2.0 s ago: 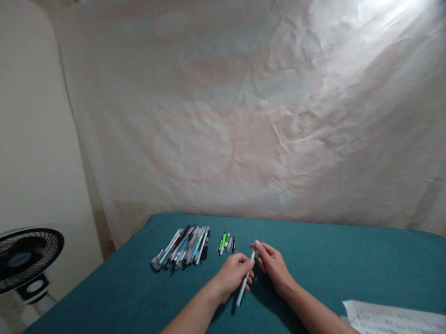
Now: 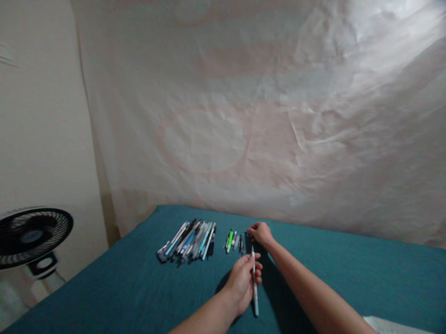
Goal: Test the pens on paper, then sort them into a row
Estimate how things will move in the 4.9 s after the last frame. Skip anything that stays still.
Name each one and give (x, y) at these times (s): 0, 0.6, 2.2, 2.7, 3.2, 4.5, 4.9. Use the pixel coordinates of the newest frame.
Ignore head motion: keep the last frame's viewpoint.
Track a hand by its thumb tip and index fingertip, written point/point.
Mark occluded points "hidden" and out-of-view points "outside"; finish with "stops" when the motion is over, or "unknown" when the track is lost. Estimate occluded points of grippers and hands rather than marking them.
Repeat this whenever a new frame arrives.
left hand: (255, 258)/(258, 256) (259, 259)/(262, 264) (262, 261)/(268, 266) (263, 261)/(269, 266) (264, 263)/(270, 270) (253, 257)/(258, 260) (255, 257)/(261, 262)
right hand: (249, 226)/(250, 229) (257, 248)/(261, 261) (265, 248)/(258, 254) (266, 249)/(259, 254) (268, 250)/(262, 252) (254, 230)/(253, 240) (256, 244)/(256, 247)

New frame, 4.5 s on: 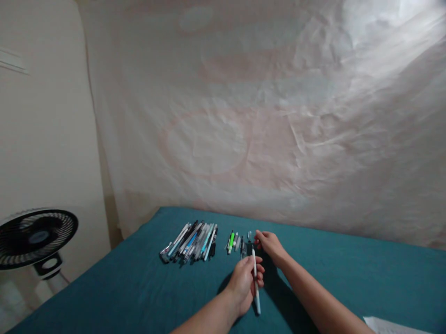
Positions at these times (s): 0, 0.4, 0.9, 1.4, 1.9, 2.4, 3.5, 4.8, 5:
white pen: (256, 281) (257, 282) (259, 285) (255, 268) (250, 256) (259, 250) stops
left hand: (254, 257)/(259, 259) (256, 257)/(262, 262) (262, 259)/(267, 266) (250, 247)/(256, 248) (242, 238)/(245, 240) (220, 244)/(220, 238) (217, 244)/(215, 241) (280, 276)/(276, 282) (278, 274)/(277, 283)
right hand: (255, 230)/(254, 240) (257, 244)/(257, 247) (257, 230)/(259, 236) (256, 237)/(259, 244) (246, 253)/(249, 258) (257, 247)/(258, 248) (272, 272)/(268, 273) (292, 248)/(283, 255) (292, 247)/(283, 252)

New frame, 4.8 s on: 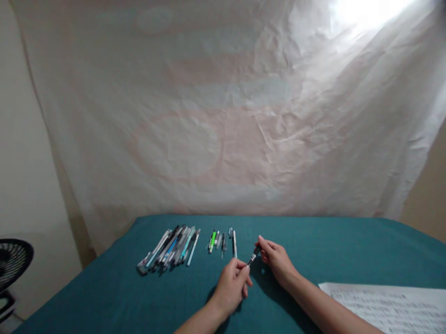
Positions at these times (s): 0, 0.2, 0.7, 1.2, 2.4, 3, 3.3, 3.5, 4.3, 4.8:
black grip pen: (251, 261) (250, 261) (251, 263) (251, 262) (251, 263) (250, 263) (251, 264) (251, 264) (244, 260) (242, 258)
right hand: (261, 239)/(255, 246) (261, 238)/(255, 243) (263, 237)/(260, 244) (262, 239)/(257, 240) (263, 238)/(257, 240) (262, 238)/(258, 242) (261, 242)/(258, 243) (262, 241)/(259, 240) (255, 248)/(253, 248) (247, 258)/(248, 263)

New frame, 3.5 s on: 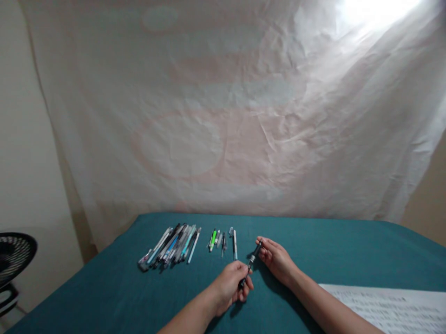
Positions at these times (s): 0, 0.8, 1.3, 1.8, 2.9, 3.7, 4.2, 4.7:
black grip pen: (251, 263) (245, 259) (242, 256) (239, 256) (231, 253) (232, 251) (234, 253) (242, 257)
left hand: (250, 265)/(250, 272) (250, 270)/(247, 266) (247, 262)/(250, 268) (246, 260)/(248, 267) (235, 254)/(241, 263) (236, 253)/(241, 262) (238, 254)/(243, 265) (246, 261)/(250, 272)
right hand: (263, 240)/(260, 239) (256, 247)/(254, 247) (248, 257)/(248, 262) (249, 255)/(249, 263) (241, 233)/(242, 238) (238, 230)/(239, 229) (237, 225)/(234, 233) (245, 231)/(244, 235)

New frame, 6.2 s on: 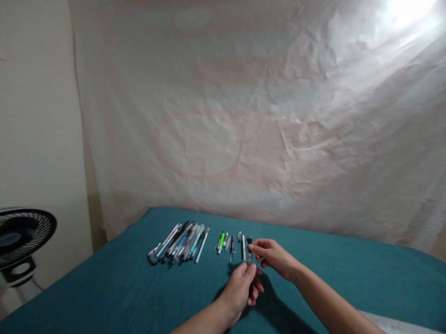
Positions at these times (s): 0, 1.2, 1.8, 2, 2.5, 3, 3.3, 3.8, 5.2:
black grip pen: (252, 263) (253, 261) (252, 251) (251, 252) (252, 251) hidden hidden hidden hidden
pale blue and white pen: (202, 245) (202, 245) (207, 237) (208, 237) (211, 236) (253, 266) (255, 277) (249, 275) (259, 276)
clear pen cap: hidden hidden hidden hidden hidden (254, 239) (250, 241) (250, 243) (258, 228)
left hand: (254, 261)/(259, 271) (252, 258)/(256, 270) (207, 245)/(208, 247) (205, 245)/(208, 247) (208, 246)/(209, 248) (250, 271)/(251, 274) (255, 258)/(257, 263) (252, 258)/(256, 262) (258, 268)/(262, 280)
right hand: (252, 245)/(252, 251) (255, 246)/(256, 247) (256, 246)/(255, 246) (255, 246)/(255, 246) (256, 244)/(256, 246) (257, 236)/(252, 241) (253, 241)/(250, 246) (251, 241)/(247, 249) (258, 230)/(253, 231)

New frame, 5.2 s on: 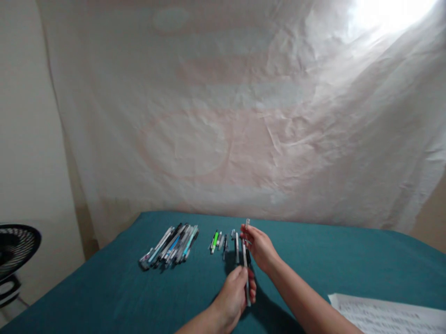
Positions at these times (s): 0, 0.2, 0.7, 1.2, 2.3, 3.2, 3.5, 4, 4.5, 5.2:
clear pen cap: (247, 225) (253, 226) (251, 234) hidden (249, 233) stops

